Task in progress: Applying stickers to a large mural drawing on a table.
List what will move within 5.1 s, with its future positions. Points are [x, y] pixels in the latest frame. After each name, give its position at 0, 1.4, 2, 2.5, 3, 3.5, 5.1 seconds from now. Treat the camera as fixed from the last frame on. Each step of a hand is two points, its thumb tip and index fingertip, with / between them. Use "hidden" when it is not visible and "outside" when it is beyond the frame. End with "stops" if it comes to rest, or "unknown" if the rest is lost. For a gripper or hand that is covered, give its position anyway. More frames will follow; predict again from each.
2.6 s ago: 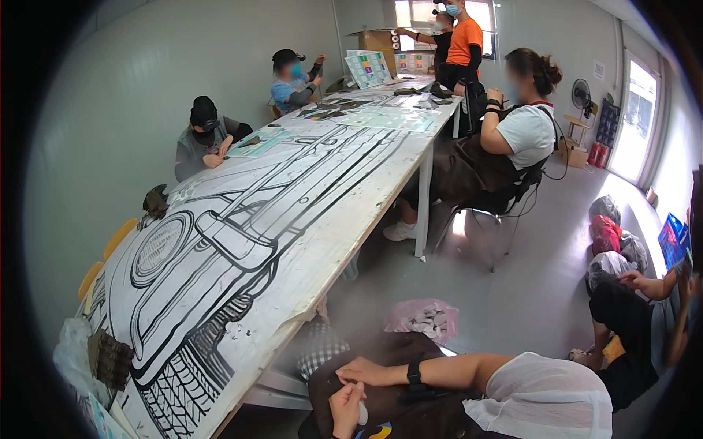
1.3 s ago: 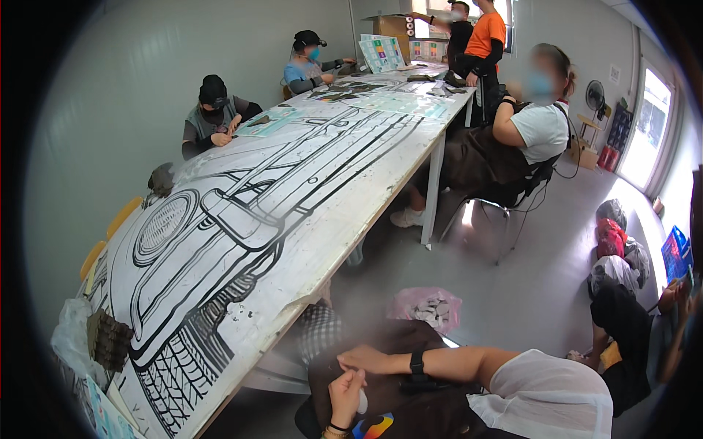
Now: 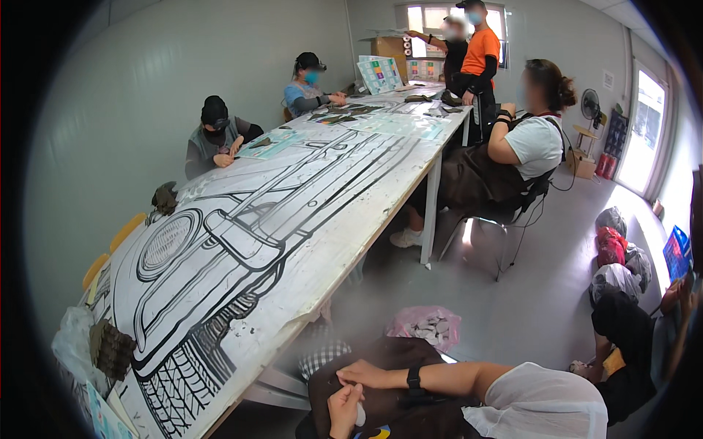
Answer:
crumpled white tissue: [359, 415] [342, 411] [301, 356] [309, 331] [444, 131] [400, 196] [336, 397]
left hand: [359, 386]/[362, 398] [340, 384]/[346, 398] [265, 320]/[279, 328] [272, 333]/[273, 326] [275, 366]/[268, 366] [286, 370]/[284, 377] [336, 389]/[349, 387]
right hand: [338, 373]/[346, 385] [336, 370]/[346, 386] [303, 381]/[294, 352] [318, 338]/[312, 322] [454, 145]/[443, 150] [417, 202]/[403, 204] [353, 380]/[355, 390]

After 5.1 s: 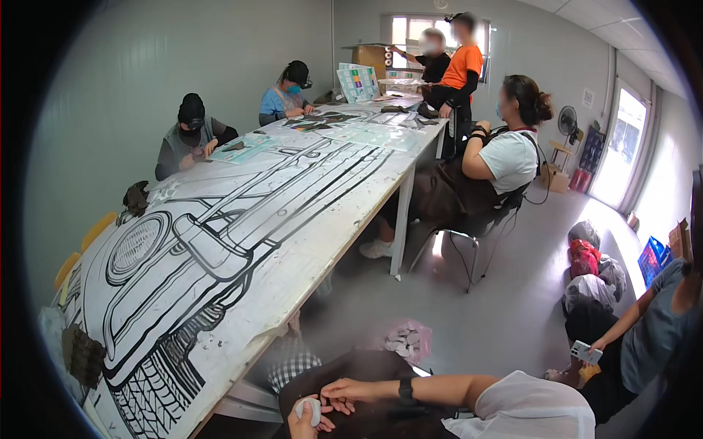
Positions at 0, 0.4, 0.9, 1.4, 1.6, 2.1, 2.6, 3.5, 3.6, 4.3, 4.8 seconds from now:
crumpled white tissue: [309, 412] [310, 414] [309, 422] [316, 424] [309, 422] [307, 421] [298, 415] [307, 412] [306, 410] [303, 400] [300, 398]
left hand: [308, 403]/[321, 402] [310, 405]/[321, 409] [301, 403]/[307, 425] [311, 404]/[311, 425] [304, 403]/[308, 423] [304, 404]/[307, 422] [307, 404]/[307, 422] [310, 400]/[319, 407] [310, 401]/[318, 406] [300, 390]/[307, 398] [286, 369]/[285, 377]
right hand: [324, 394]/[327, 404] [326, 395]/[326, 404] [325, 391]/[326, 404] [325, 390]/[326, 403] [325, 390]/[326, 403] [324, 391]/[326, 403] [324, 390]/[326, 403] [321, 390]/[322, 400] [320, 391]/[321, 401] [304, 381]/[301, 390] [300, 379]/[297, 384]

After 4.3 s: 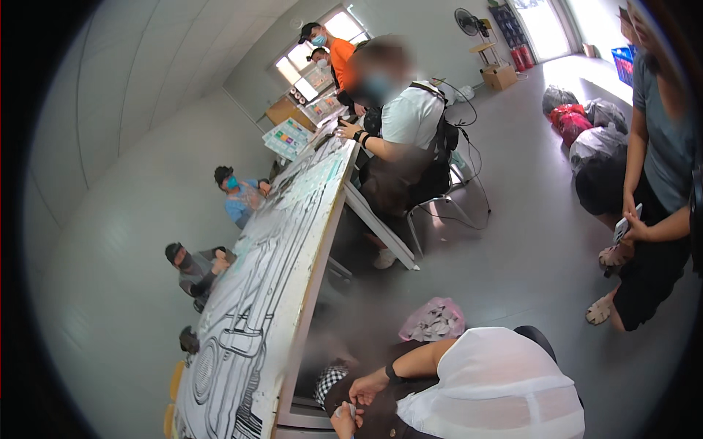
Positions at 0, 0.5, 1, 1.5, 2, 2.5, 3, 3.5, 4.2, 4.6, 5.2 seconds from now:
left hand: [345, 405]/[355, 409] [339, 395]/[343, 401] [355, 402]/[359, 407] stops
right hand: [350, 398]/[353, 405] [346, 397]/[349, 403] [354, 393]/[358, 402] [333, 361]/[324, 353] [318, 206]/[317, 177] [341, 216]/[334, 203] [348, 379]/[336, 386] [360, 390]/[354, 396] stops

